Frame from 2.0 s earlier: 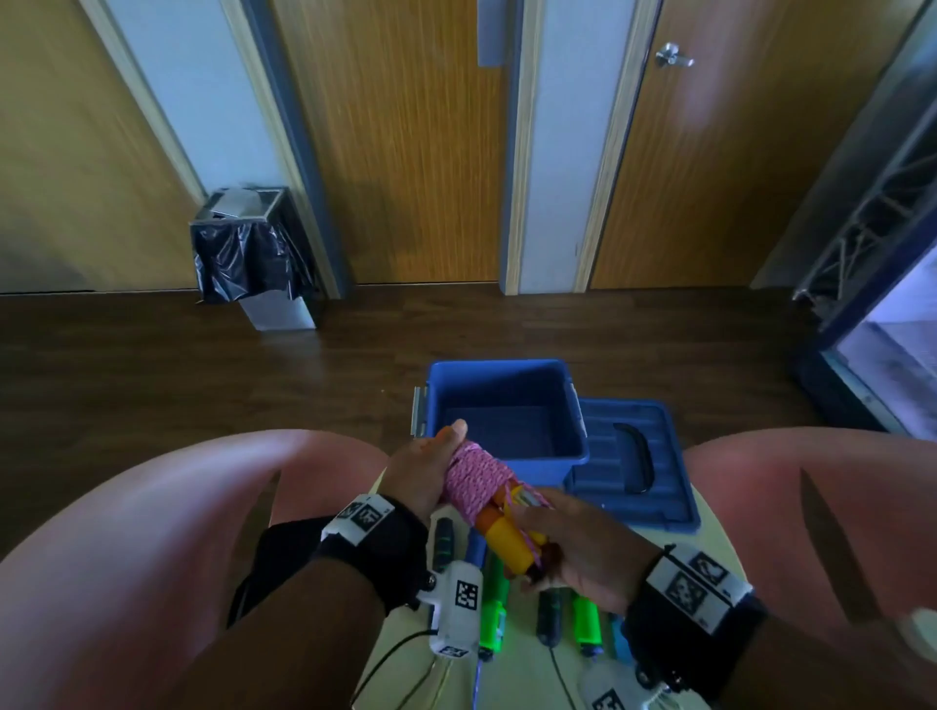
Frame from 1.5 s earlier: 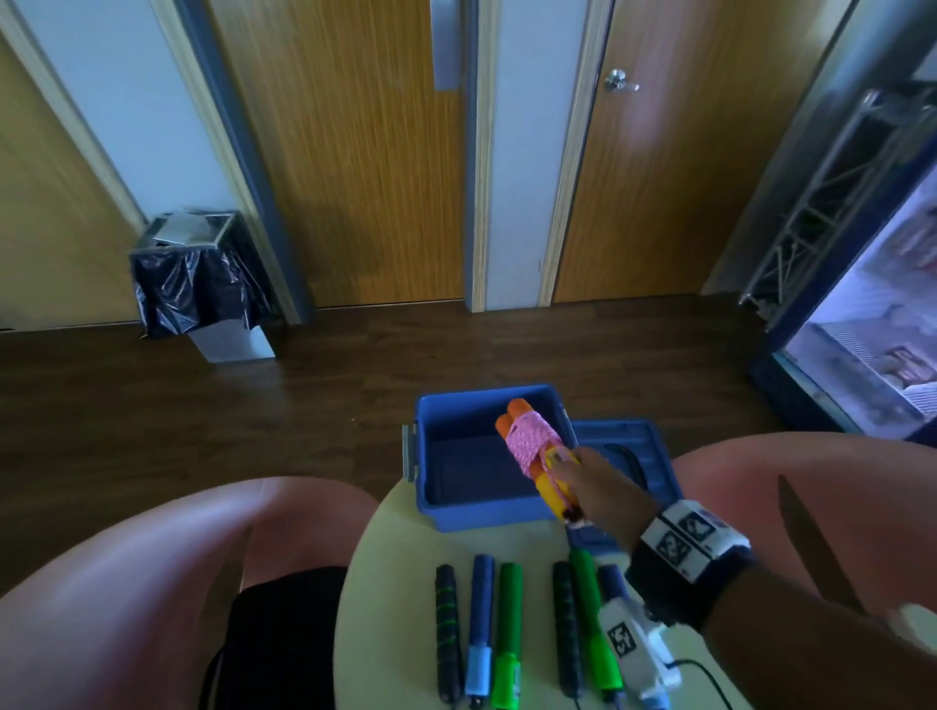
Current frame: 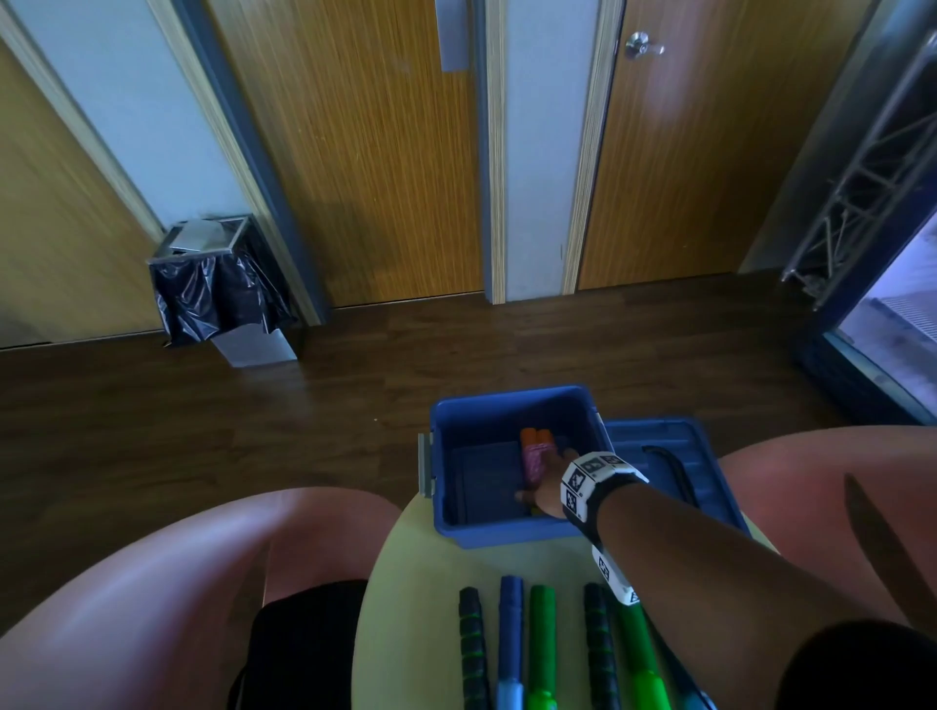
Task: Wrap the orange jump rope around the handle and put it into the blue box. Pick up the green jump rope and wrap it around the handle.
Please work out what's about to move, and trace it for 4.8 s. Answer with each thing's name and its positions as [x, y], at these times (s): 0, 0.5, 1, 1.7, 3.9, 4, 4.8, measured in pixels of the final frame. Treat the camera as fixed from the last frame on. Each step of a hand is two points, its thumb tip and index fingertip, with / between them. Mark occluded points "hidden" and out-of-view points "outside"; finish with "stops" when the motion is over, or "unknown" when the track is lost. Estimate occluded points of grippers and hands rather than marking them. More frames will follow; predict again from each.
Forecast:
green jump rope with purple cord: [638, 656] [638, 656] [638, 656] [638, 656] outside outside outside
blue plastic box: [515, 466] [515, 466] [513, 478] [509, 496] [522, 512] stops

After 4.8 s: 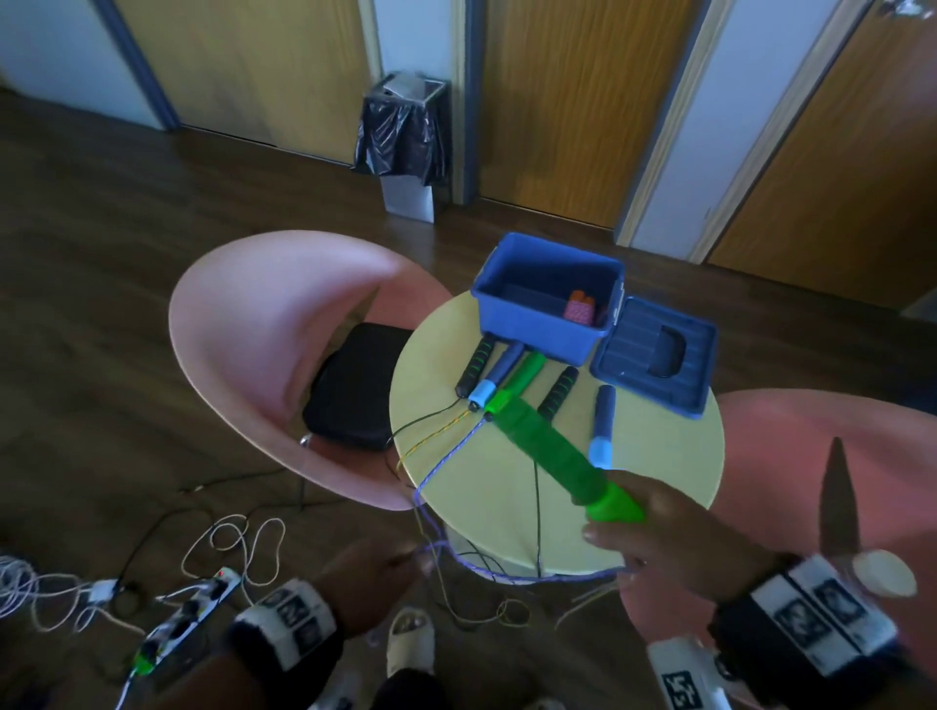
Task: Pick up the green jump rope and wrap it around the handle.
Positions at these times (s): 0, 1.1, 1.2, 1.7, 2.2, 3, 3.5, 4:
green jump rope with purple cord: [564, 461] [567, 473] [545, 451] [493, 372] [488, 359] [555, 396] [631, 403] [642, 397]
left hand: [432, 562]/[424, 583] [269, 587]/[268, 609] [290, 551]/[288, 577] [322, 510]/[311, 528] [291, 484]/[299, 467] [462, 470]/[465, 455] [593, 429]/[593, 428] [636, 446]/[600, 354]
right hand: [582, 538]/[580, 510] [587, 528]/[582, 532] [554, 490]/[546, 511] [485, 379]/[487, 405] [493, 395]/[505, 387] [566, 407]/[536, 424] [653, 419]/[603, 431] [636, 416]/[575, 423]

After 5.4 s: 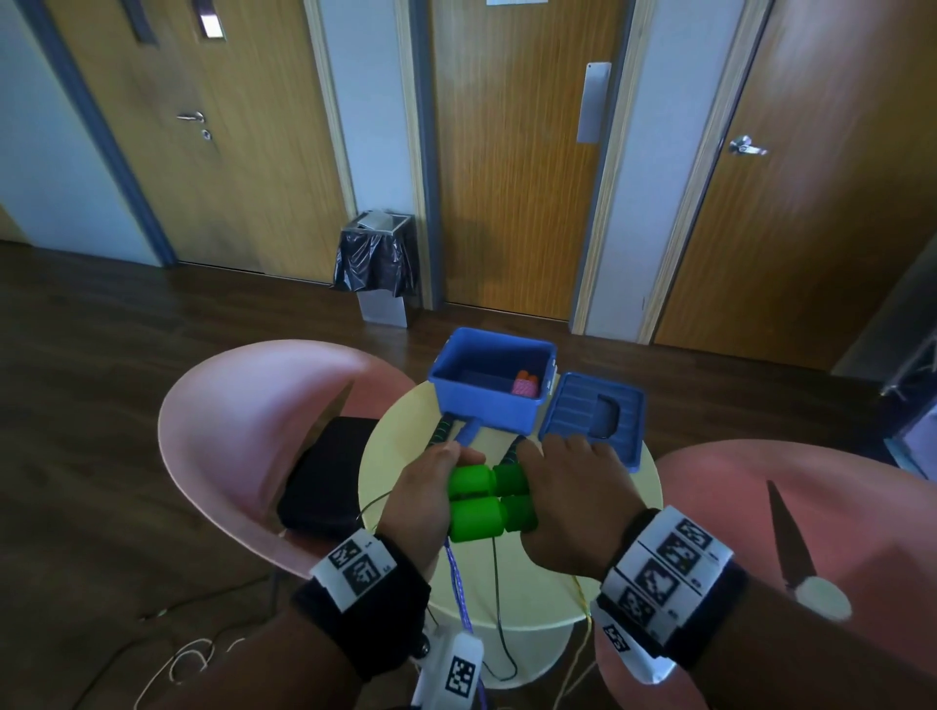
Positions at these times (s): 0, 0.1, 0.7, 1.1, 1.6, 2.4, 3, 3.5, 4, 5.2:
green jump rope with purple cord: [493, 501] [492, 499] [575, 443] [609, 456] [604, 467] [571, 512] [482, 608] [479, 587] [487, 555] [510, 429]
left hand: [455, 446]/[484, 465] [455, 443]/[484, 461] [480, 447]/[499, 478] [530, 472]/[539, 503] [520, 493]/[529, 520] [541, 569]/[524, 570] [485, 518]/[486, 521] [467, 491]/[467, 505] [482, 472]/[481, 487] [523, 508]/[522, 535]
right hand: [530, 519]/[528, 472] [528, 517]/[526, 474] [563, 470]/[537, 461] [612, 467]/[561, 447] [600, 497]/[560, 482] [596, 530]/[596, 505] [521, 618]/[517, 576] [520, 628]/[523, 579] [519, 583]/[523, 546] [537, 453]/[546, 427]

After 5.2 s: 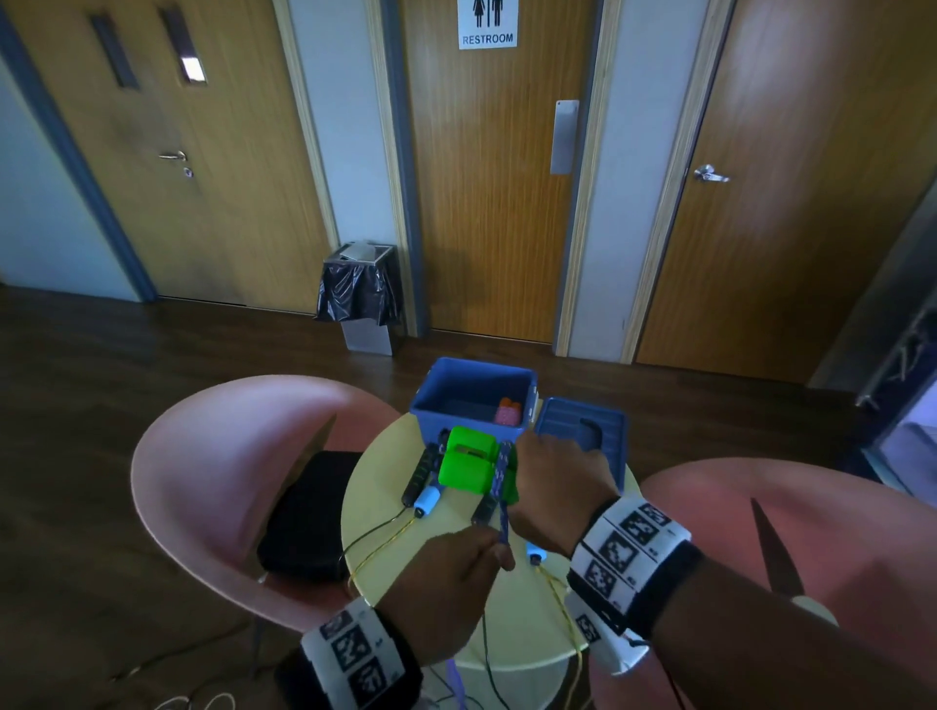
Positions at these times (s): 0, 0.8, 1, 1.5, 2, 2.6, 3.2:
green jump rope with purple cord: [486, 466] [456, 568] [440, 542] [400, 466] [386, 345] [478, 394] [526, 521]
left hand: [501, 546]/[501, 575] [471, 518]/[453, 523] [461, 491]/[433, 496] [414, 429]/[391, 431] [384, 370]/[373, 389] [481, 432]/[467, 449] [546, 491]/[525, 486]
right hand: [514, 489]/[523, 461] [493, 559]/[479, 527] [479, 537]/[470, 506] [445, 466]/[440, 435] [397, 367]/[412, 336] [514, 415]/[519, 400] [579, 515]/[566, 492]

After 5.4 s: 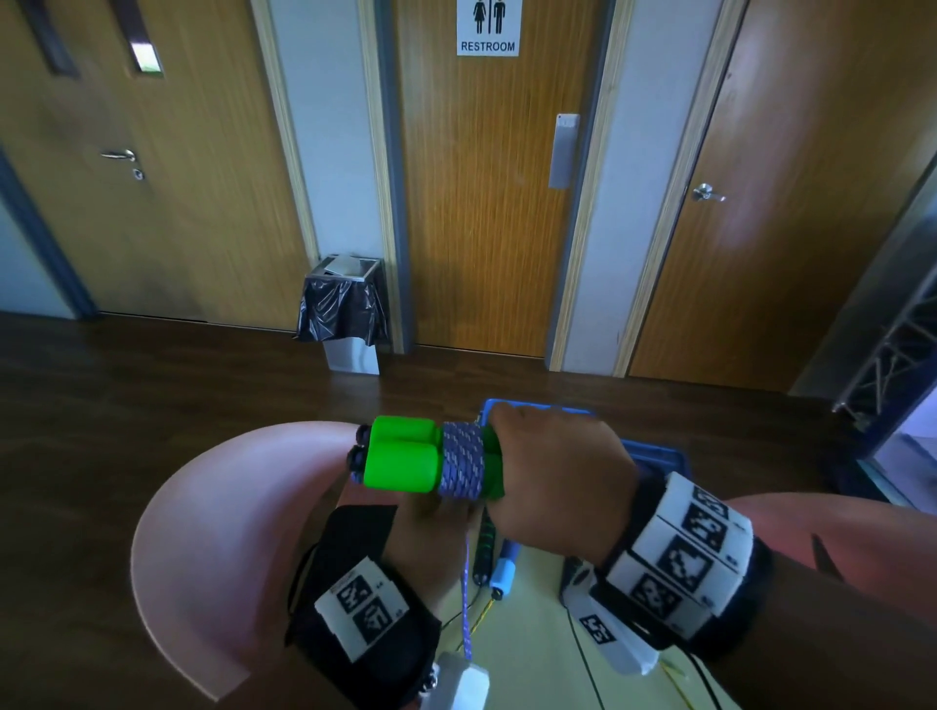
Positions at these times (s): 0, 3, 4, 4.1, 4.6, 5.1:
green jump rope with purple cord: [447, 458] [688, 547] [464, 446] [462, 442] [477, 501] [455, 577]
left hand: [473, 490]/[484, 494] [717, 543]/[709, 568] [475, 459]/[500, 530] [478, 466]/[488, 530] [477, 529]/[473, 526] [468, 532]/[466, 525]
right hand: [475, 498]/[500, 448] [762, 591]/[738, 523] [511, 519]/[514, 471] [511, 506]/[517, 453] [535, 513]/[521, 477] [538, 564]/[504, 529]

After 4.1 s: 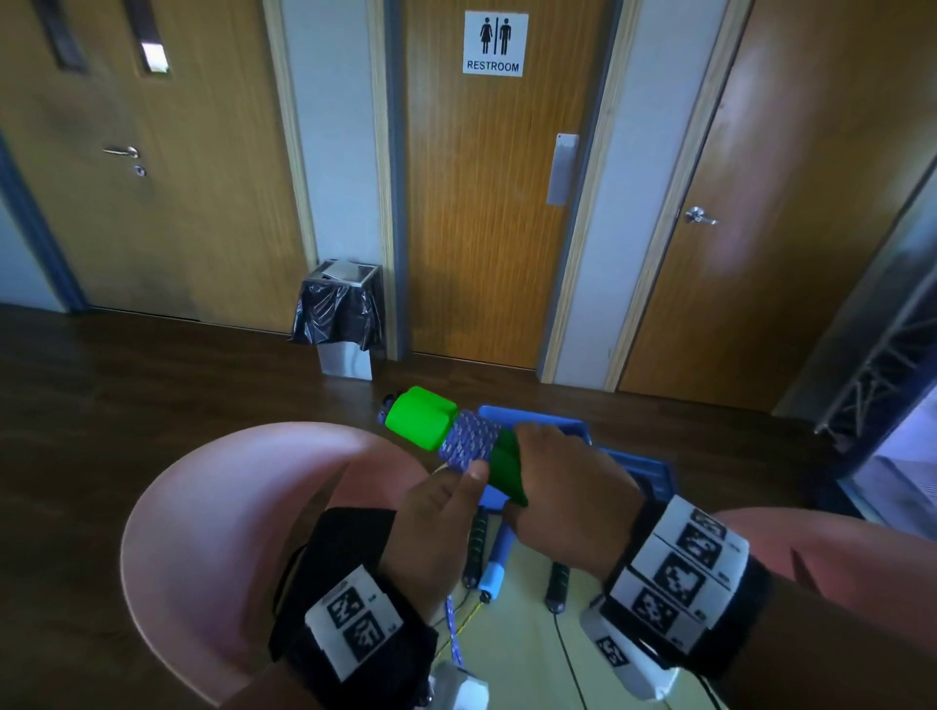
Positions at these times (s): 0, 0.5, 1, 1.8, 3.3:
green jump rope with purple cord: [463, 439] [474, 498] [451, 570] [458, 562] [443, 463]
left hand: [477, 463]/[486, 522] [473, 523]/[469, 521] [466, 525]/[463, 520] [470, 493]/[463, 489] [472, 496]/[481, 491]
right hand: [506, 502]/[514, 452] [529, 512]/[515, 477] [530, 559]/[499, 526] [538, 552]/[511, 526] [497, 494]/[486, 455]

